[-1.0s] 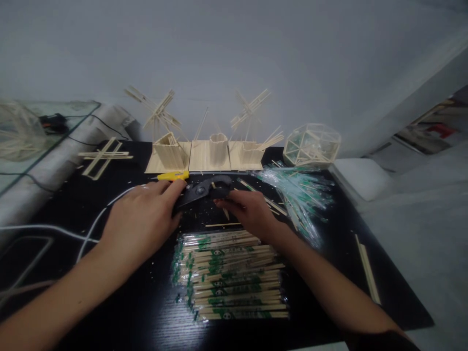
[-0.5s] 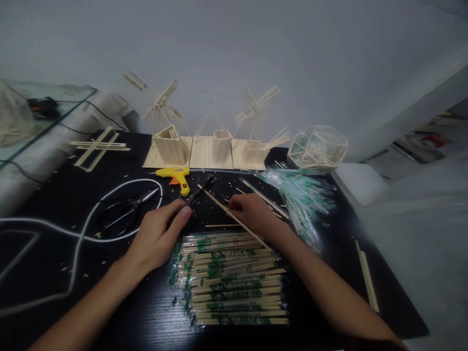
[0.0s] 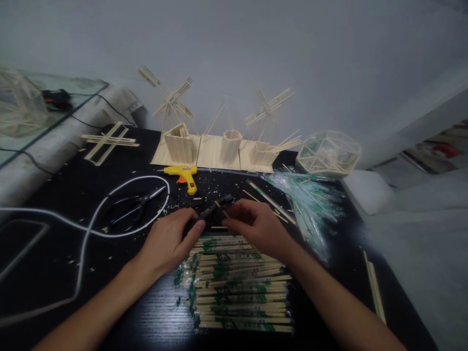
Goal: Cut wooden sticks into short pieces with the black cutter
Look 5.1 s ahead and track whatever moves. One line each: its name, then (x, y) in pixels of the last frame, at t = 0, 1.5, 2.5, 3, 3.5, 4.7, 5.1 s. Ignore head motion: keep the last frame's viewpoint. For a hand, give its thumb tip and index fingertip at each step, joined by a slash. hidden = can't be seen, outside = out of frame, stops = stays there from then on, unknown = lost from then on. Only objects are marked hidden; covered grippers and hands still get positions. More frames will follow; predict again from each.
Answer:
black cutter: (208, 212) (214, 226) (207, 210) (204, 206) (203, 206) (202, 198) (202, 197)
thin wooden stick: (227, 215) (252, 268) (255, 212) (255, 212) (255, 212) (262, 208) (241, 215)
left hand: (202, 221)/(194, 231) (213, 229)/(195, 248) (204, 214)/(190, 235) (202, 212)/(193, 229) (202, 212)/(192, 230) (199, 208)/(190, 229) (198, 208)/(192, 226)
right hand: (223, 222)/(225, 219) (229, 235)/(224, 218) (247, 195)/(235, 191) (290, 168)/(293, 161) unknown

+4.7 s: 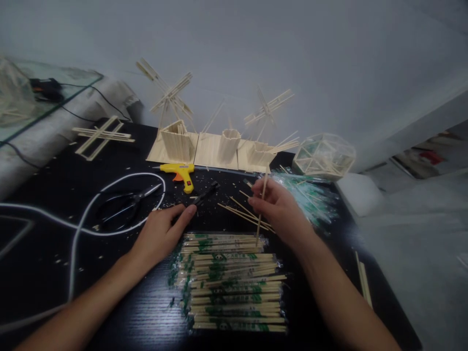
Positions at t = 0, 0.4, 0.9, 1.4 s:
black cutter: (199, 197) (199, 196) (206, 207) (207, 210)
thin wooden stick: (261, 208) (240, 215) (230, 223) (230, 224)
left hand: (196, 207)/(186, 228) (195, 207)/(188, 226) (199, 220)/(195, 215) (202, 222)/(194, 224)
right hand: (248, 202)/(255, 192) (233, 199)/(225, 200) (223, 211)/(222, 220) (221, 213)/(224, 215)

